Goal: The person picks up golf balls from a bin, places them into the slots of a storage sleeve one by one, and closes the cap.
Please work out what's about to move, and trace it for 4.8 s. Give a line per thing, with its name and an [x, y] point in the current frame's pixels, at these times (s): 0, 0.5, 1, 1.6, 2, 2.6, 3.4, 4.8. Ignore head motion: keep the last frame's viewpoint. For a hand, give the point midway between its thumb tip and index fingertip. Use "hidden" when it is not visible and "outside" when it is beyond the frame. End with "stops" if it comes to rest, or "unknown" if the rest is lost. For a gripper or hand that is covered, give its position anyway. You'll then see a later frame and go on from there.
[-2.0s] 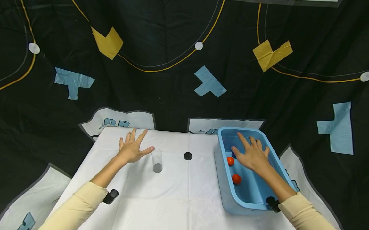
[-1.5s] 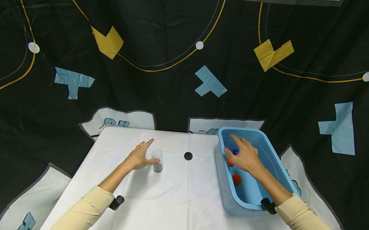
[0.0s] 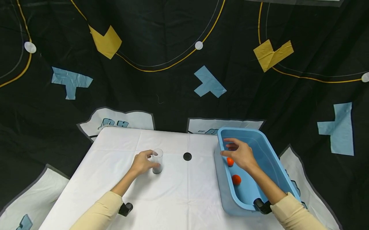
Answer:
clear plastic storage sleeve: [157, 162] [158, 160] [161, 159] [162, 160] [162, 160] [162, 160] [161, 161] [167, 161]
orange golf ball: [236, 180] [236, 180] [236, 180] [236, 180] [236, 180] [236, 180] [237, 180] [237, 151]
left hand: [159, 160] [160, 158] [165, 157] [167, 158] [166, 159] [167, 159] [166, 159] [172, 159]
right hand: [224, 146] [229, 143] [238, 141] [244, 150] [242, 161] [237, 170] [235, 176] [235, 146]

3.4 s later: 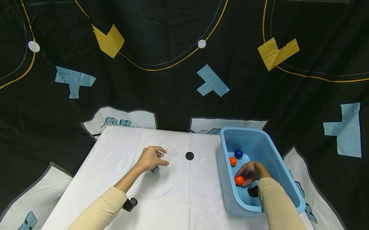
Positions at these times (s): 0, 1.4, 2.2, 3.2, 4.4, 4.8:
clear plastic storage sleeve: [163, 160] [169, 160] [175, 160] [179, 160] [176, 160] [174, 160]
orange golf ball: [239, 181] [239, 151] [210, 144] [192, 150] [170, 167] [169, 167]
left hand: [168, 158] [174, 159] [180, 158] [185, 159] [182, 157] [180, 158]
right hand: [238, 176] [238, 147] [209, 140] [191, 146] [209, 134] [231, 133]

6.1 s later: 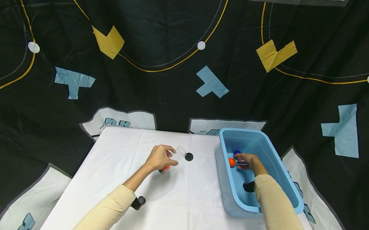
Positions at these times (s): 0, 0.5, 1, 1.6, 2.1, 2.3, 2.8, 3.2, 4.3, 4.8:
orange golf ball: [232, 162] [232, 162] [231, 163] [232, 162] [235, 148] [236, 140] [220, 133] [205, 139] [191, 150] [190, 151]
left hand: [177, 158] [177, 158] [177, 158] [177, 158] [177, 159] [178, 158] [180, 158] [181, 158] [184, 158] [185, 159]
right hand: [239, 157] [235, 159] [233, 161] [233, 160] [238, 146] [236, 138] [220, 131] [204, 138] [190, 148] [190, 149]

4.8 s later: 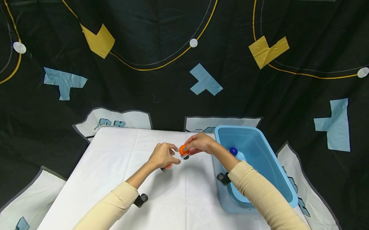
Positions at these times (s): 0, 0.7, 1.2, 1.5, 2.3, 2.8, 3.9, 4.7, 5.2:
clear plastic storage sleeve: [174, 159] [171, 159] [170, 158] [169, 159] stops
orange golf ball: [168, 166] [165, 167] [164, 167] [163, 167] stops
orange golf ball: [184, 150] [171, 158] [170, 158] [170, 158] stops
blue golf ball: [233, 151] [233, 151] [233, 151] [233, 151] [233, 151] [232, 152] [232, 153] [231, 148] [232, 142]
left hand: [180, 157] [176, 157] [175, 157] [174, 158] stops
right hand: [185, 147] [198, 135] [230, 132] [236, 141] [240, 151] [238, 152] [238, 152] [234, 147] [234, 139]

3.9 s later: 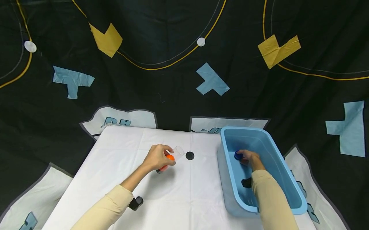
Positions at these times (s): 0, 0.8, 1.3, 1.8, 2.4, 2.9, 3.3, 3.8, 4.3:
clear plastic storage sleeve: [170, 160] [172, 160] [171, 160] [173, 159] [176, 158] [177, 158] [177, 157] [167, 159] [160, 160]
orange golf ball: [163, 167] [166, 168] [165, 167] [167, 166] [170, 166] [171, 165] [171, 165] [161, 166] [154, 168]
orange golf ball: [170, 159] [172, 159] [172, 158] [173, 157] [177, 158] [178, 156] [177, 156] [167, 157] [160, 158]
blue golf ball: [238, 155] [238, 150] [239, 144] [231, 136] [198, 144] [191, 148] [185, 152] [174, 153] [166, 153]
left hand: [175, 158] [177, 159] [177, 158] [178, 157] [182, 157] [183, 156] [183, 157] [173, 158] [166, 158]
right hand: [244, 154] [240, 149] [241, 141] [232, 134] [199, 142] [191, 146] [190, 147] [193, 139] [190, 141]

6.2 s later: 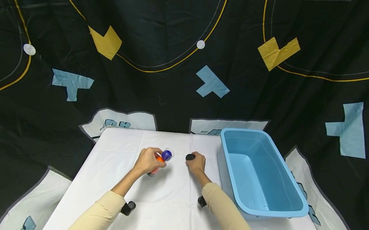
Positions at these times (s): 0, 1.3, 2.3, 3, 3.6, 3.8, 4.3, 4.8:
clear plastic storage sleeve: [160, 162] [165, 162] [172, 164] [178, 166] [182, 167] stops
orange golf ball: [155, 170] [159, 170] [166, 172] [173, 174] hidden hidden hidden hidden
orange golf ball: [160, 161] [165, 161] [173, 162] [179, 164] [182, 166] stops
blue golf ball: [167, 155] [172, 156] [179, 158] [185, 160] [187, 163] stops
left hand: [165, 160] [171, 161] [178, 163] [185, 166] [188, 167] stops

